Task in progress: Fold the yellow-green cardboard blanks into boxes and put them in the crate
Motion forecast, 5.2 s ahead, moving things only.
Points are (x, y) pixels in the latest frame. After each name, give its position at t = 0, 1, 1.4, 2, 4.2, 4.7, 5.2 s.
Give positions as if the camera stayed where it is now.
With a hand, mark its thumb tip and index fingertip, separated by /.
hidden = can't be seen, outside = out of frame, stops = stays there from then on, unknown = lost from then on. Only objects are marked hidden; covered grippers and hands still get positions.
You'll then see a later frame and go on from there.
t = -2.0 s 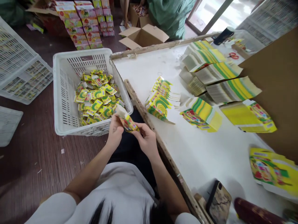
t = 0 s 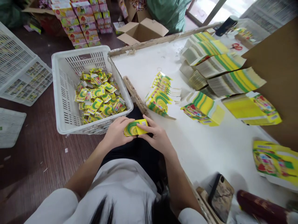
yellow-green carton: (136, 128) (136, 125) (111, 107) hidden hidden hidden hidden
yellow-green carton: (159, 101) (159, 101) (159, 101) (164, 98) (157, 113) (144, 113) (163, 117)
left hand: (134, 134)/(134, 121) (134, 132)/(134, 118) (117, 119)/(106, 102) (128, 125)/(127, 115) unknown
right hand: (139, 134)/(135, 125) (137, 132)/(137, 121) (152, 114)/(156, 107) (160, 110)/(170, 105) (137, 124)/(147, 109) (135, 122)/(140, 114) (157, 119)/(152, 116)

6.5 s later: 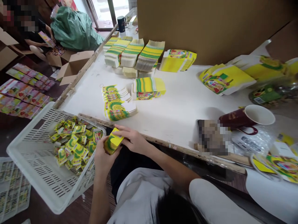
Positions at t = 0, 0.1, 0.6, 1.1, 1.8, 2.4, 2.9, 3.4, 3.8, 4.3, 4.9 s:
yellow-green carton: (114, 141) (113, 142) (111, 143) (78, 144) hidden hidden hidden hidden hidden hidden hidden
yellow-green carton: hidden hidden hidden hidden hidden hidden hidden (116, 105) (114, 105) (122, 109) (121, 110)
small stack of yellow-green blanks: (117, 103) (117, 103) (117, 103) (117, 103) (119, 104) (119, 106) (115, 98) (118, 109) (116, 109) (122, 112) (122, 114)
left hand: (119, 146)/(108, 136) (118, 147)/(108, 138) (116, 147)/(107, 137) (91, 146)/(65, 141) (123, 118)/(122, 109) (123, 118)/(122, 109) (123, 118)/(121, 108) (113, 113)/(101, 104) (116, 113)/(102, 104) (120, 119)/(118, 103) (122, 121)/(119, 105)
right hand: (119, 141)/(110, 136) (119, 143)/(112, 139) (114, 147)/(107, 137) (111, 106)/(108, 96) (123, 94)/(117, 90) (121, 105)/(124, 101) (118, 91)/(115, 83) (130, 107)/(126, 98) (127, 109)/(126, 100) (131, 108)/(127, 102) (127, 114)/(124, 112)

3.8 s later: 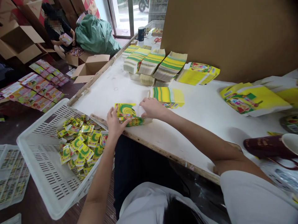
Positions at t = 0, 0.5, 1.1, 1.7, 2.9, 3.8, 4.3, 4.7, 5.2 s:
yellow-green carton: (129, 110) (136, 115) (135, 116) (112, 136) (124, 149) (141, 157) (137, 152) (142, 154) (82, 148)
small stack of yellow-green blanks: (130, 114) (135, 118) (135, 120) (132, 123) stops
left hand: (130, 119)/(117, 107) (132, 125)/(132, 108) (134, 127)/(133, 110) (105, 136)/(112, 124) (129, 162)/(107, 138) (144, 166)/(139, 151) (141, 165)/(136, 145) (149, 166)/(141, 141) (95, 149)/(77, 142)
right hand: (142, 116)/(141, 106) (146, 116)/(142, 109) (141, 121)/(138, 119) (126, 146)/(125, 136) (133, 150)/(123, 155) (141, 163)/(131, 143) (138, 159)/(129, 147) (146, 161)/(139, 162) (150, 139)/(146, 133)

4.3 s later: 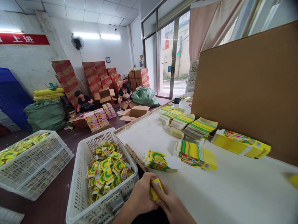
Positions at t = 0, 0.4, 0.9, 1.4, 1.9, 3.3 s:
yellow-green carton: (156, 189) (161, 191) (117, 161) hidden hidden hidden
yellow-green carton: (158, 159) (158, 159) (158, 159) (159, 158) (141, 176) (164, 194)
left hand: (158, 205)/(157, 181) (166, 211)/(162, 178) (124, 168)/(116, 155) (142, 184)/(141, 173) (138, 171)/(144, 168) (165, 207)/(160, 179)
right hand: (156, 198)/(150, 181) (163, 199)/(157, 197) (172, 180)/(169, 174) (166, 168)/(165, 160) (147, 188)/(149, 173) (156, 184)/(153, 171)

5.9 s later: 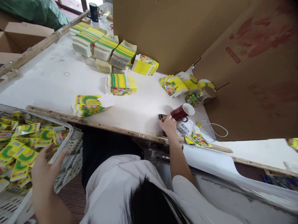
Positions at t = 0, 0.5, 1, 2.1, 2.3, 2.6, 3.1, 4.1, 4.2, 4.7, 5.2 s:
yellow-green carton: (92, 102) (92, 102) (92, 102) (92, 102) (92, 102) (90, 104) (76, 117) (88, 131) (85, 137) (96, 140) (90, 144)
smartphone in patterned case: (164, 122) (163, 124) (169, 119) (169, 124) (167, 132) stops
right hand: (161, 121)/(168, 116) (153, 122)/(165, 113) (169, 116)/(166, 114) (159, 124)/(171, 117) (140, 113)/(144, 106) (97, 110)/(95, 102) (89, 126)/(85, 111) (94, 133)/(86, 137) (91, 139)/(82, 144) (87, 141)/(78, 140) (90, 148)/(79, 135)

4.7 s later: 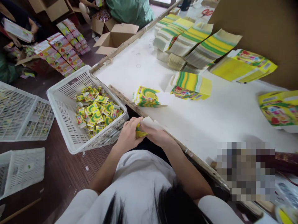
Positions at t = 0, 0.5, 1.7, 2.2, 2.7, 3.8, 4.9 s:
yellow-green carton: (144, 128) (137, 128) (140, 124) (101, 113) hidden hidden hidden
yellow-green carton: (149, 95) (149, 95) (149, 95) (148, 95) (139, 105) (133, 117) (138, 123)
left hand: (145, 134)/(143, 119) (142, 135)/(137, 119) (140, 133)/(138, 119) (114, 120)/(103, 111) (138, 124)/(136, 113) (123, 121)/(113, 107) (140, 130)/(134, 114)
right hand: (141, 125)/(133, 121) (139, 132)/(135, 117) (141, 131)/(141, 111) (152, 98)/(157, 98) (145, 112)/(149, 113) (146, 120)/(142, 122) (144, 125)/(138, 116)

